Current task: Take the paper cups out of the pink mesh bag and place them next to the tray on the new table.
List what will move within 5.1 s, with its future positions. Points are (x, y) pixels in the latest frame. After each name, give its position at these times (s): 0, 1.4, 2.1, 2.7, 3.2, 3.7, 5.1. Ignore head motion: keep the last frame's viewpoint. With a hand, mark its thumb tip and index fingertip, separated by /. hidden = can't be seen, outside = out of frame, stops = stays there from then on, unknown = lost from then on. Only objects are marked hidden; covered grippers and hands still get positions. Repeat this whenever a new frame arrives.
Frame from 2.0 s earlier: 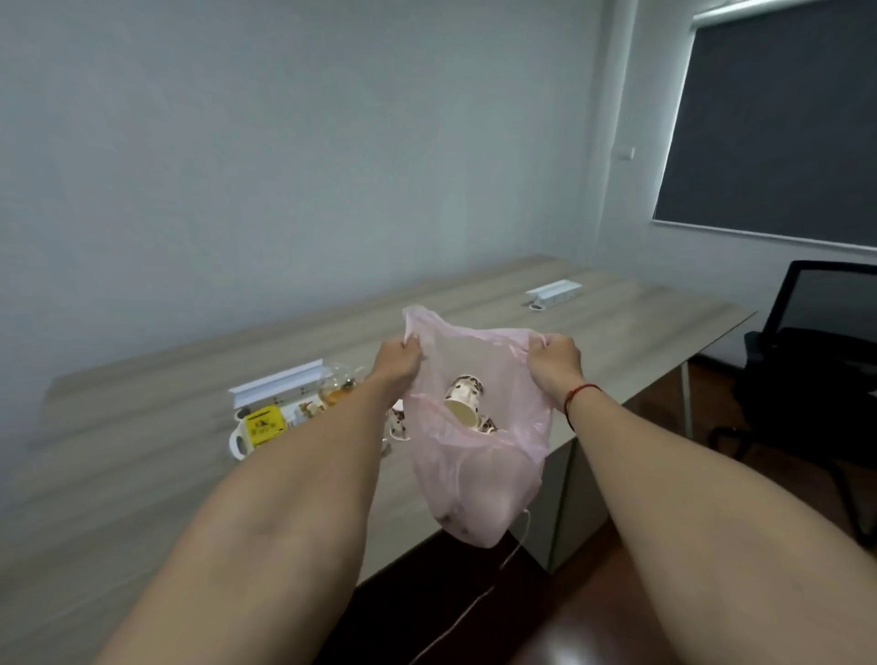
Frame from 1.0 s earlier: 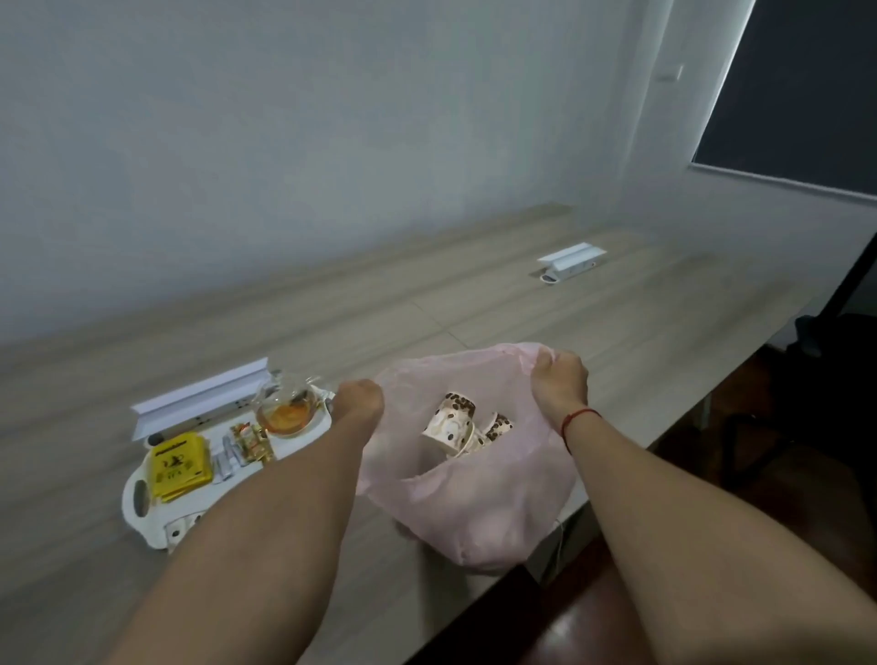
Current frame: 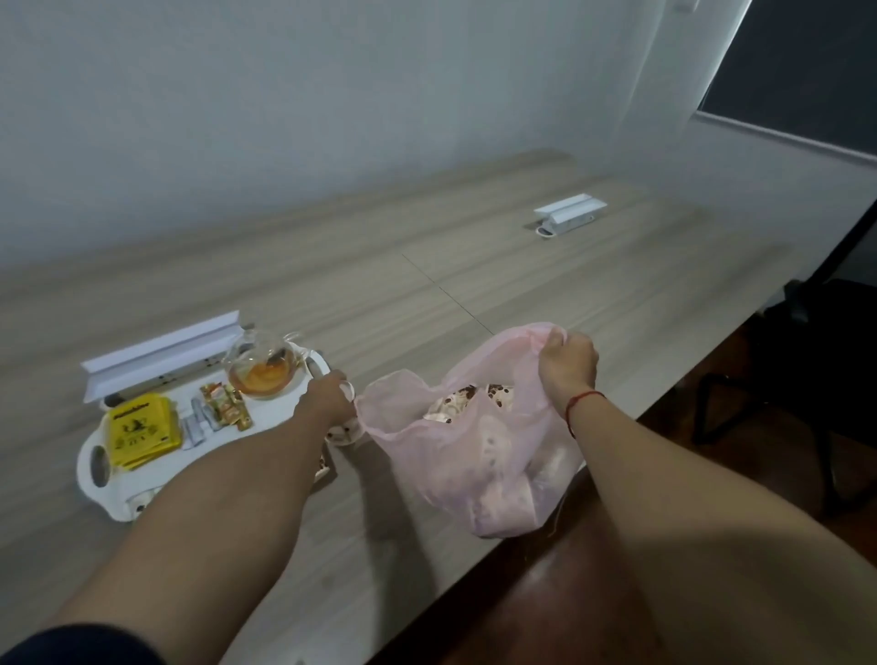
pink translucent bag: (473, 433) (493, 454) (454, 452) (467, 452) (470, 457) (482, 469) (441, 459)
patterned paper cup: (344, 417) (464, 407) hidden hidden hidden hidden hidden
patterned paper cup: (322, 466) (322, 466) (292, 466) (352, 416) (442, 416) (461, 432) hidden
left hand: (360, 405)/(346, 380) (415, 403)/(409, 423) (303, 441)/(286, 420) (340, 386)/(344, 402) (433, 406)/(440, 404) (471, 451)/(440, 440) (245, 471)/(247, 458)
right hand: (563, 330)/(558, 344) (504, 350)/(505, 377) (456, 372)/(451, 401) (460, 366)/(453, 389) (484, 361)/(480, 382) (495, 367)/(498, 394) (415, 392)/(409, 413)

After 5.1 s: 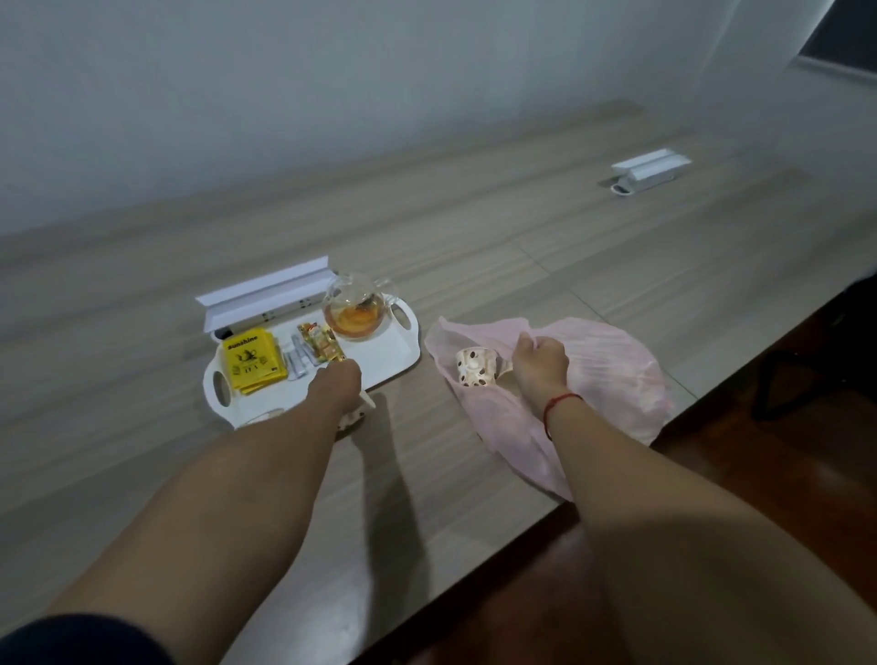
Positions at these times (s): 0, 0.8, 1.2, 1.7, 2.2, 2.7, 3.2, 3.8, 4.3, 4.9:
pink translucent bag: (551, 398) (570, 403) (600, 403) (583, 407) (533, 418) (517, 415) (526, 421) (572, 427) (579, 423) (570, 417)
patterned paper cup: (351, 410) (553, 351) (559, 352) hidden hidden hidden hidden hidden hidden hidden
patterned paper cup: (281, 440) (281, 440) (281, 440) (281, 440) (281, 440) (277, 466) (392, 395) (575, 358) (594, 363) hidden
left hand: (354, 400)/(353, 390) (533, 345)/(542, 363) (538, 348)/(523, 353) (458, 357)/(432, 363) (316, 412)/(269, 409) (298, 438)/(252, 424) (397, 360)/(373, 377) (542, 334)/(570, 360) (568, 378)/(578, 387) (481, 405)/(452, 399)
right hand: (527, 333)/(518, 354) (583, 300)/(568, 319) (599, 305)/(612, 328) (553, 317)/(540, 332) (483, 344)/(484, 356) (475, 358)/(479, 371) (517, 337)/(521, 350) (621, 322)/(602, 338) (638, 312)/(625, 322) (652, 306)/(655, 328)

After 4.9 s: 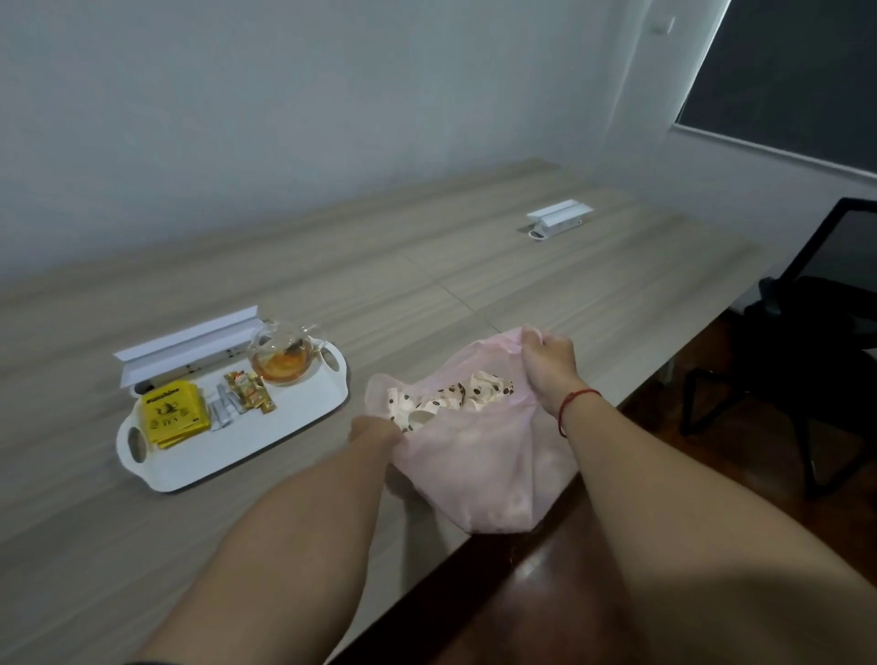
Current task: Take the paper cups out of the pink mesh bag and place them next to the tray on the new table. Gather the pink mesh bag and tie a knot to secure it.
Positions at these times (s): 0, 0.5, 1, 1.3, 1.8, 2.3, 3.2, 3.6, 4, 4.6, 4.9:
pink translucent bag: (473, 439) (472, 399) (462, 349) (453, 334) (460, 371) (457, 379) (461, 414) (457, 426) stops
left hand: (397, 437)/(373, 433) (371, 325)/(359, 323) (374, 285)/(371, 282) (375, 250)/(374, 252) (402, 297)/(385, 300) (357, 286)/(346, 322) (431, 315)/(409, 347) (404, 339)/(388, 344) (431, 346)/(429, 353) (411, 344)/(408, 344) (412, 327)/(439, 331)
right hand: (528, 333)/(528, 352) (589, 319)/(595, 325) (553, 286)/(545, 288) (556, 272)/(547, 270) (518, 306)/(527, 307) (587, 299)/(557, 312) (501, 299)/(517, 329) (494, 355)/(503, 372) (511, 308)/(507, 340) (511, 339)/(502, 331) (494, 324)/(468, 348)

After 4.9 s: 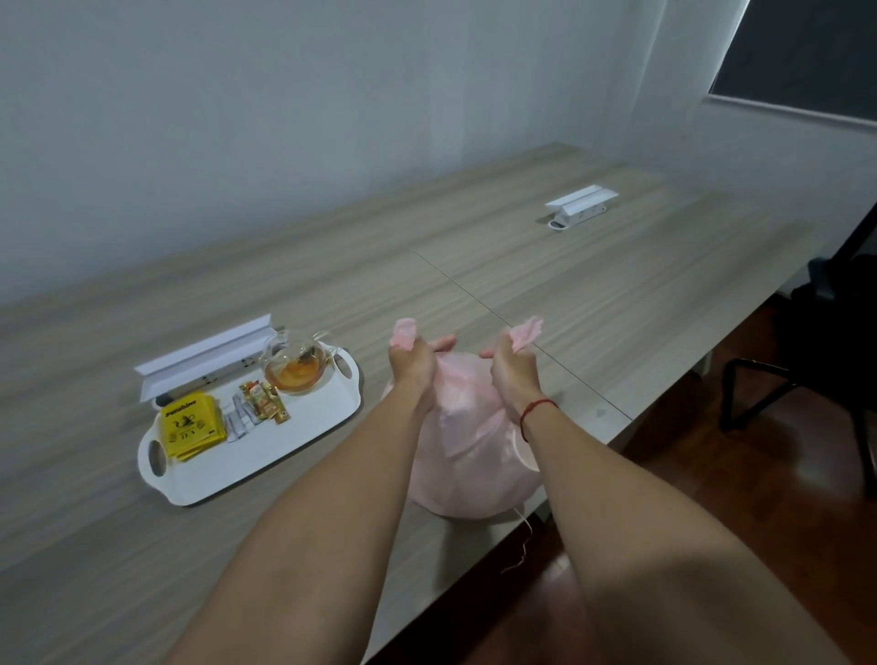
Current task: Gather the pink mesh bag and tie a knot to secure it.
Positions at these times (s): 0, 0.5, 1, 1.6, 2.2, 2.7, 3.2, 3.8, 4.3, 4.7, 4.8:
pink translucent bag: (469, 435) (469, 448) (465, 444) (461, 440) (458, 442) (465, 439) (456, 431) (460, 433) (450, 430) stops
left hand: (417, 337)/(446, 339) (434, 348)/(455, 354) (482, 352)/(483, 353) (462, 340)/(472, 341) (471, 376)/(457, 357) (450, 350)/(454, 367) (464, 343)/(460, 352) (443, 354)/(441, 351) (409, 380)/(393, 370) (394, 352)/(408, 362) (411, 358)/(424, 362)
right hand: (504, 331)/(478, 357) (502, 347)/(492, 357) (490, 341)/(473, 360) (495, 335)/(480, 361) (488, 334)/(485, 360) (478, 330)/(471, 352) (484, 327)/(477, 351) (479, 338)/(466, 359) (514, 350)/(502, 361) (506, 350)/(497, 369) (491, 346)/(488, 371)

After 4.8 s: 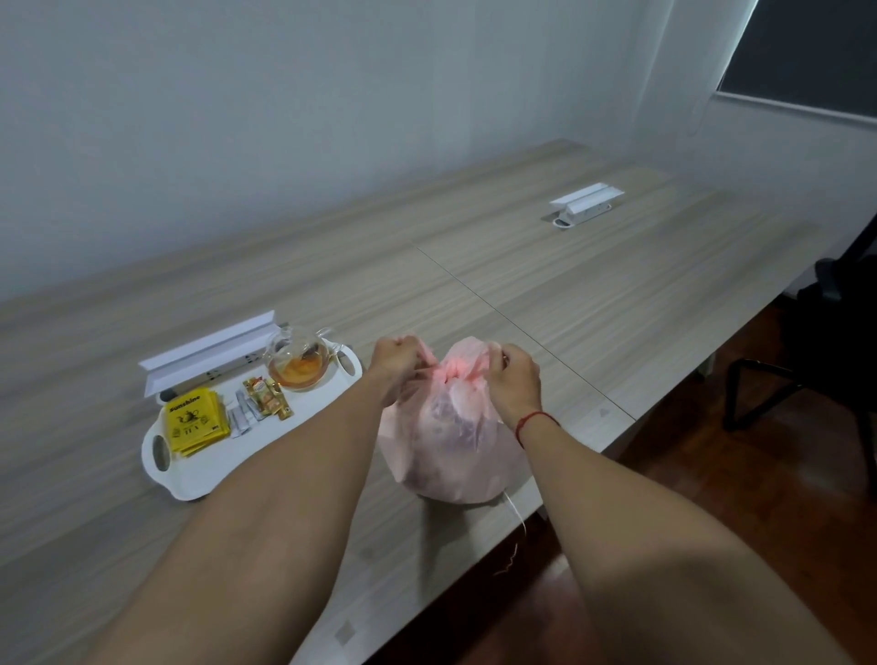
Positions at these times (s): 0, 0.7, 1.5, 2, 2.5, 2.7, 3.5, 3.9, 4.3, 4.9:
pink translucent bag: (452, 425) (449, 432) (443, 416) (439, 424) (443, 417) (445, 417) (445, 426) (440, 427) stops
left hand: (414, 356)/(428, 360) (440, 381)/(437, 381) (397, 362)/(400, 374) (424, 359)/(425, 365) (431, 352)/(443, 362) (428, 354)/(451, 354) (460, 364)/(461, 353) (452, 360)/(448, 362) (428, 348)/(434, 350) (437, 351)/(441, 356)
right hand: (495, 344)/(492, 370) (465, 373)/(465, 378) (485, 370)/(488, 371) (456, 362)/(457, 374) (470, 339)/(447, 356) (477, 348)/(452, 360) (451, 350)/(451, 363) (456, 348)/(450, 368) (463, 358)/(447, 358) (459, 357)/(450, 355)

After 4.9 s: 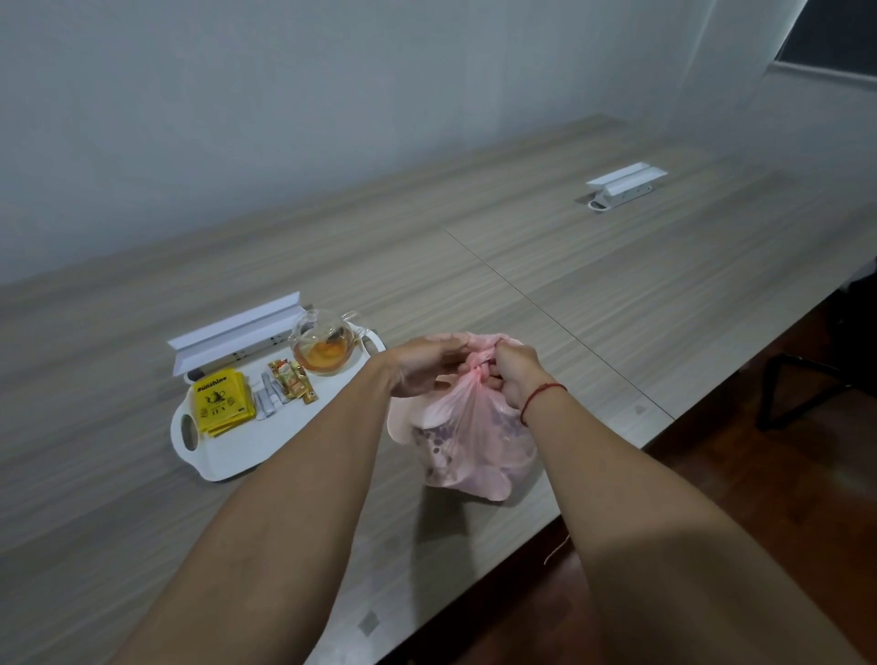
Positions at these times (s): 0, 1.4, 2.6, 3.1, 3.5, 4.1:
pink translucent bag: (466, 425) (473, 420) (455, 440) (461, 442) (464, 443) (466, 437)
left hand: (471, 342)/(475, 348) (448, 339)/(466, 353) (474, 361)/(479, 367) (459, 352)/(482, 366) (476, 379)/(460, 371) (452, 350)/(450, 360)
right hand: (493, 349)/(485, 347) (505, 339)/(489, 349) (475, 343)/(459, 371) (487, 345)/(480, 363) (481, 350)/(465, 368) (464, 342)/(464, 372)

